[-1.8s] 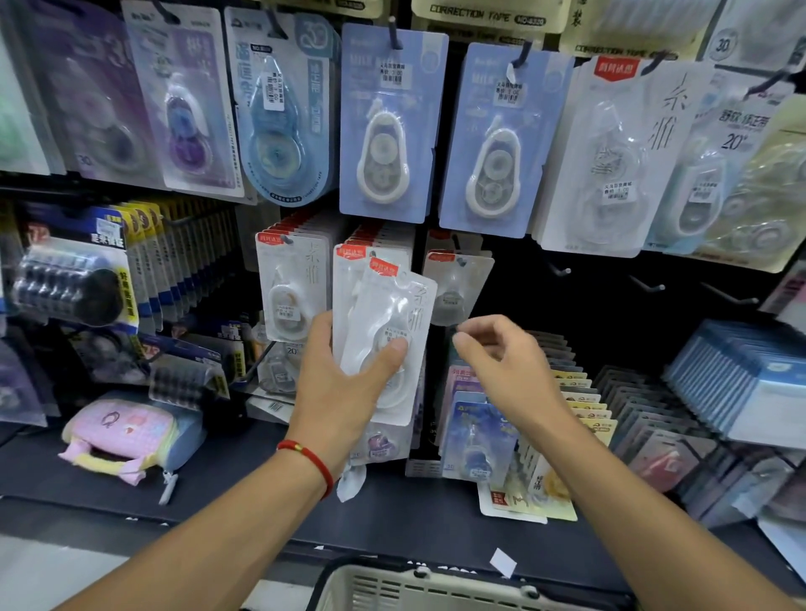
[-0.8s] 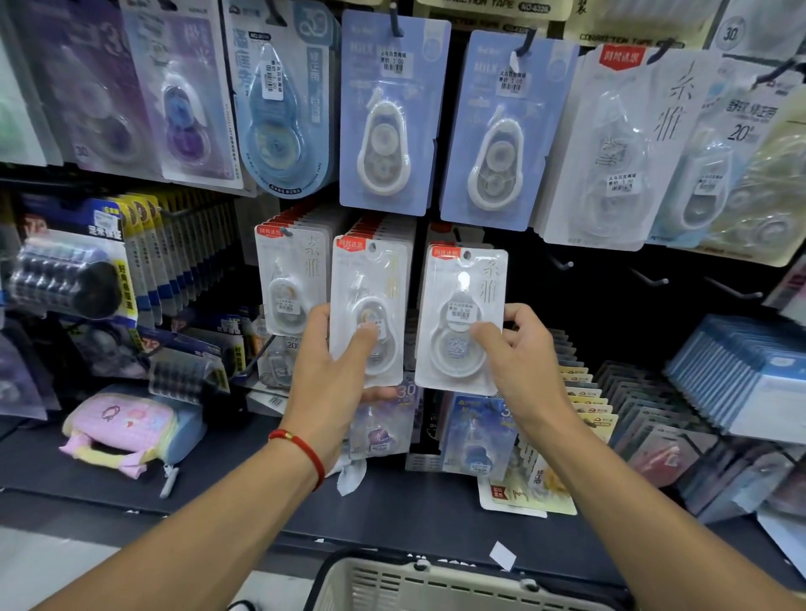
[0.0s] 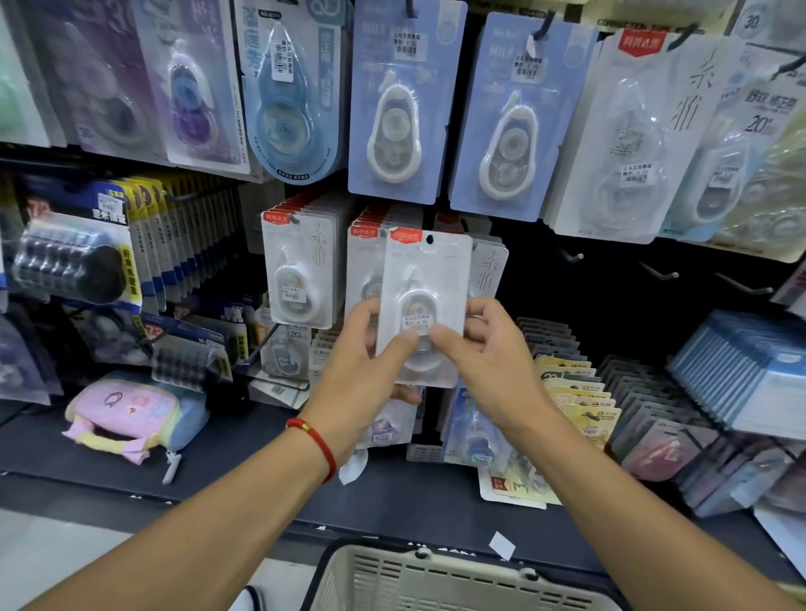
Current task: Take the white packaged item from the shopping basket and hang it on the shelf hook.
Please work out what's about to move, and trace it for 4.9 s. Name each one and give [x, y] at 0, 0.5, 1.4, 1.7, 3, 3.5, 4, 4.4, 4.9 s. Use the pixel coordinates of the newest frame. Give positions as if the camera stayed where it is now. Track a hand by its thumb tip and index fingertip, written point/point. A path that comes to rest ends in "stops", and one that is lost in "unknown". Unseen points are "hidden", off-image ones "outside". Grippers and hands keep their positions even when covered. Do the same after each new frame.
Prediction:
white correction tape pack with red label: [422, 307] [460, 304] [463, 272] [458, 257] stops
left hand: [414, 329]/[405, 303] [410, 364]/[415, 308] [378, 378]/[394, 321] [338, 546]/[370, 528] outside outside outside outside outside
right hand: [431, 326]/[446, 310] [467, 324]/[498, 304] [457, 344]/[450, 313] [453, 519]/[444, 513] outside outside outside outside outside

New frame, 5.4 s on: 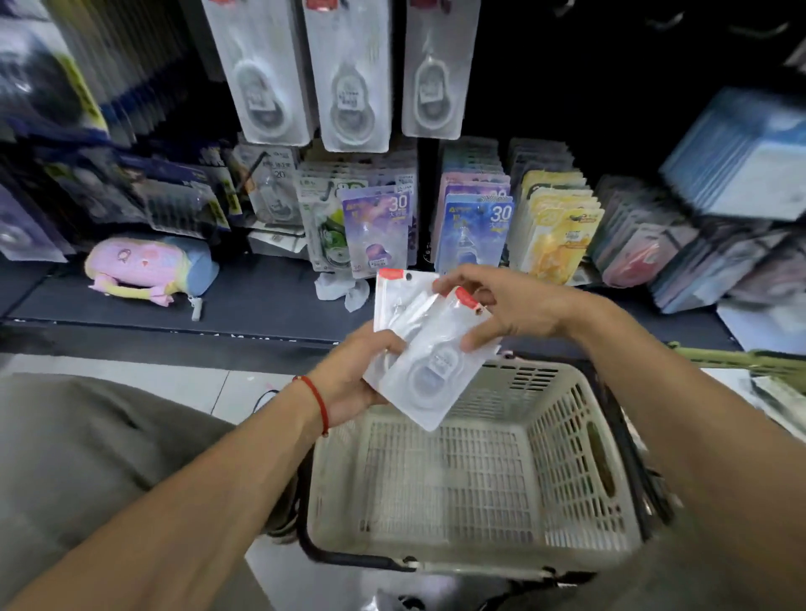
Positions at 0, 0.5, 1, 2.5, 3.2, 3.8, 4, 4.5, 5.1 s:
white correction tape pack with red label: [392, 309] [358, 113] [300, 27] [341, 88] [405, 96] [444, 91] [439, 75] stops
white correction tape pack with red label: [413, 315] [384, 118] [348, 90] [446, 87] [460, 29] hidden hidden hidden hidden
white correction tape pack with red label: [440, 359] [425, 168] [445, 92] outside hidden hidden hidden hidden hidden
left hand: [413, 348]/[425, 318] [418, 173]/[405, 132] [369, 113]/[330, 61] [367, 120]/[351, 93] [410, 134]/[392, 92] [422, 155]/[403, 83] [389, 164]/[390, 99] [380, 200]/[390, 146] [343, 415]/[321, 367]
right hand: [460, 350]/[436, 301] [437, 172]/[476, 153] [460, 115]/[468, 112] [457, 98]/[465, 93] [446, 97]/[444, 99] [457, 63]/[459, 61] [447, 119]/[459, 66] [467, 196]/[454, 162] [593, 460]/[596, 399]

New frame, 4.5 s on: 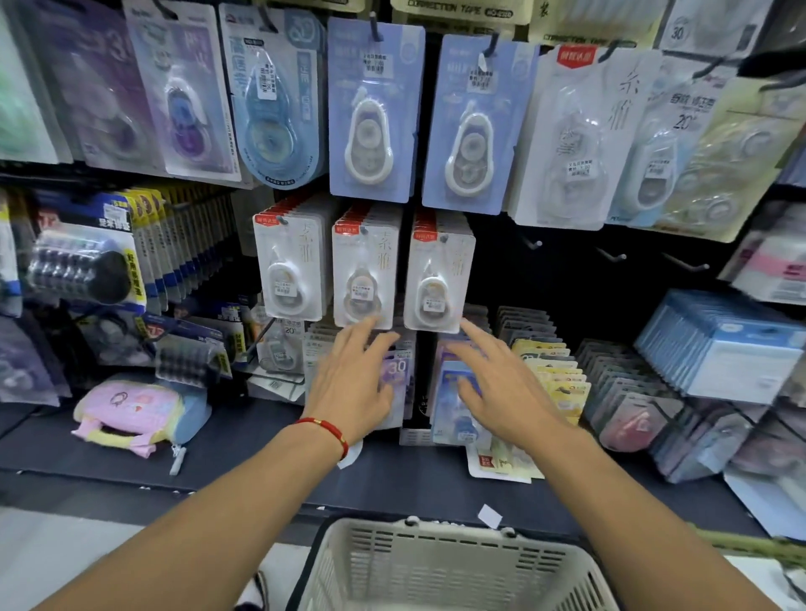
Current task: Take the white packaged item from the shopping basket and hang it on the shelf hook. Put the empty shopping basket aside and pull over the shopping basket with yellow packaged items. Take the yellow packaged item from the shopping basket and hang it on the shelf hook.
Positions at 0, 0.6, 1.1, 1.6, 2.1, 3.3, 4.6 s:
beige shopping basket: [453, 572] outside outside outside [163, 544] stops
green shopping basket: [749, 567] [749, 567] [749, 567] [749, 567] outside outside outside
left hand: [382, 377]/[394, 331] outside/[302, 547] [285, 569]/[267, 516] outside outside outside/[476, 590] outside
right hand: [462, 376]/[450, 343] outside/[616, 606] outside/[539, 602] outside/[498, 601] outside outside/[682, 607] outside

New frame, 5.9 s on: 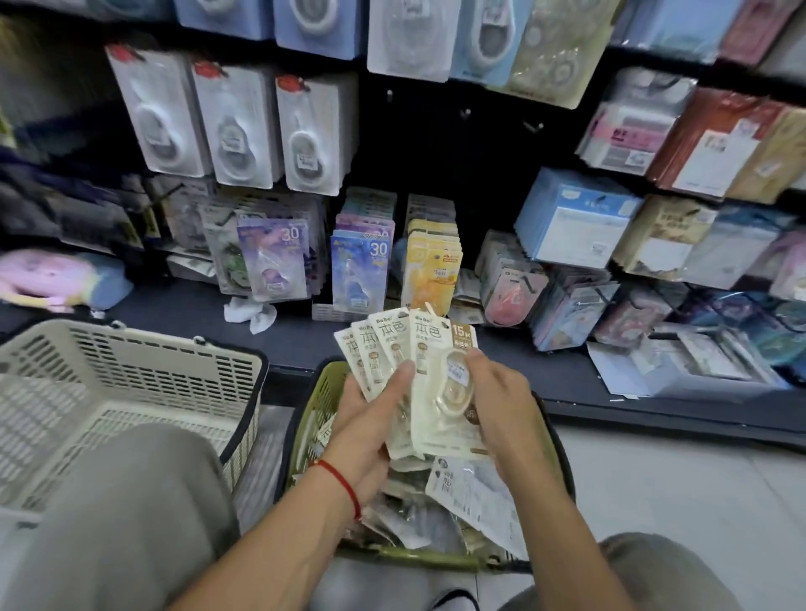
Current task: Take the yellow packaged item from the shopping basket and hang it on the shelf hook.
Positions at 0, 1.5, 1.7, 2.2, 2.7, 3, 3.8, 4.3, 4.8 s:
pale yellow correction tape pack: [447, 384] [359, 119] [355, 118] [365, 119] [335, 31] [335, 31] [335, 31] hidden hidden
pale yellow correction tape pack: [401, 372] [277, 162] [280, 160] [279, 163] [311, 173] [354, 165] [389, 144] [369, 113] [369, 113]
pale yellow correction tape pack: [374, 359] [231, 156] [234, 153] [229, 155] [267, 164] [299, 169] [303, 182] [321, 186] [389, 158]
pale yellow correction tape pack: [353, 359] [197, 138] [200, 135] [195, 133] [235, 145] [257, 146] [233, 134] [249, 140] [278, 166]
left hand: [415, 370]/[402, 355] [294, 172]/[240, 149] [302, 174]/[247, 143] [296, 175]/[243, 149] [327, 186]/[276, 159] [334, 179]/[296, 153] [312, 182]/[272, 154] [330, 182]/[282, 154] [307, 204]/[277, 159]
right hand: [470, 346]/[456, 380] [393, 139]/[398, 136] [392, 139]/[395, 134] [394, 132]/[408, 128] [333, 188]/[329, 194] [366, 173]/[370, 179] [400, 168]/[417, 178] [338, 194]/[338, 200] [392, 173]/[404, 170]

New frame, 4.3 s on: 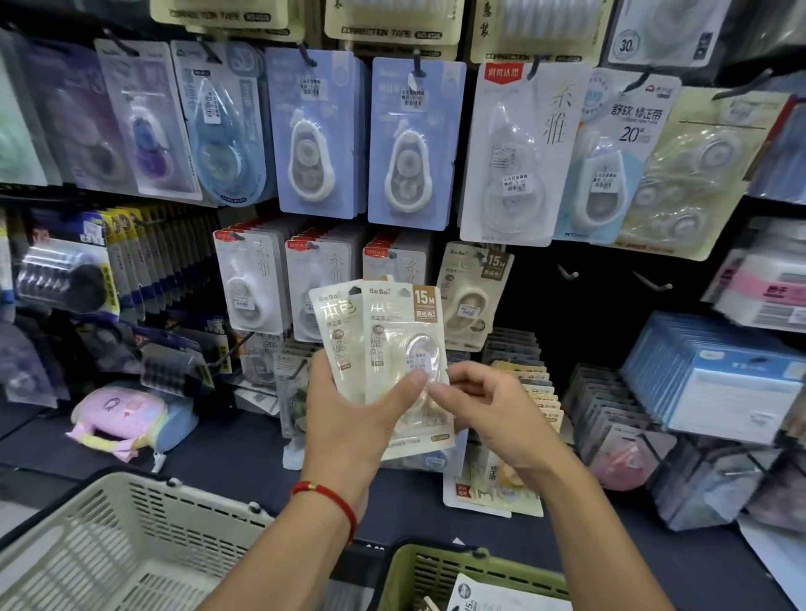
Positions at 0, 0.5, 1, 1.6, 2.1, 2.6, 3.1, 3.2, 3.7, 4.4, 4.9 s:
pale yellow correction tape pack: [409, 368] [485, 328] [476, 302] [476, 302] hidden hidden hidden hidden hidden hidden hidden
pale yellow correction tape pack: [340, 340] [367, 361] [381, 358] [482, 329] [480, 320] [469, 276] [469, 291] stops
pale yellow correction tape pack: hidden hidden hidden hidden hidden outside outside outside outside [337, 593] outside
left hand: [425, 375]/[370, 339] [394, 389]/[363, 343] [399, 392]/[361, 346] [439, 408]/[425, 339] [422, 386]/[420, 334] [407, 392]/[406, 320] [424, 476]/[450, 436] [422, 569]/[454, 541] outside outside/[331, 587] outside
right hand: [431, 383]/[428, 382] [493, 352]/[502, 341] [488, 357]/[507, 342] [490, 353]/[487, 345] [483, 356]/[503, 342] [459, 337]/[461, 300] [505, 500]/[495, 488] outside/[498, 597] outside outside outside

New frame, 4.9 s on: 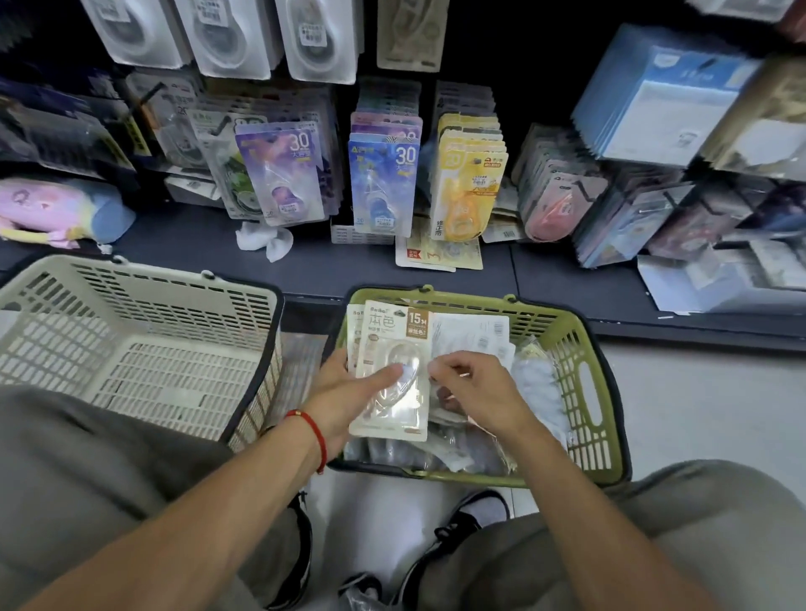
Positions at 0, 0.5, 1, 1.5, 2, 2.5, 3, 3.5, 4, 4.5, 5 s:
pale yellow correction tape pack: [472, 336] [472, 336] [472, 336] [453, 335] [446, 280] [397, 1] outside outside outside outside hidden
pale yellow correction tape pack: [537, 411] [543, 389] [406, 374] [349, 357] [379, 295] [337, 67] [310, 63] [324, 68] [408, 34] [421, 3] outside
pale yellow correction tape pack: [393, 369] [393, 361] [362, 366] [303, 341] [340, 260] [294, 26] [244, 18] [259, 27] [320, 59] [295, 60] [336, 61]
pale yellow correction tape pack: [355, 346] [354, 336] [350, 353] [290, 339] [325, 260] [280, 33] [223, 24] [240, 35] [266, 40] [219, 28] [270, 42]
left hand: [403, 370]/[387, 350] [402, 358]/[382, 339] [410, 369]/[390, 353] [350, 347]/[327, 333] [392, 281]/[364, 268] [377, 53]/[326, 36] [324, 61]/[262, 29] [338, 61]/[276, 29] [346, 45]/[303, 37] [307, 33]/[259, 27] [351, 52]/[294, 34]
right hand: [432, 365]/[430, 369] [560, 367]/[554, 387] [447, 350]/[438, 354] [453, 359]/[454, 330] [463, 277]/[455, 270] [418, 49]/[429, 53] outside [387, 70]/[400, 61] [413, 62]/[434, 57] [433, 22]/[460, 21] [353, 109]/[366, 100]

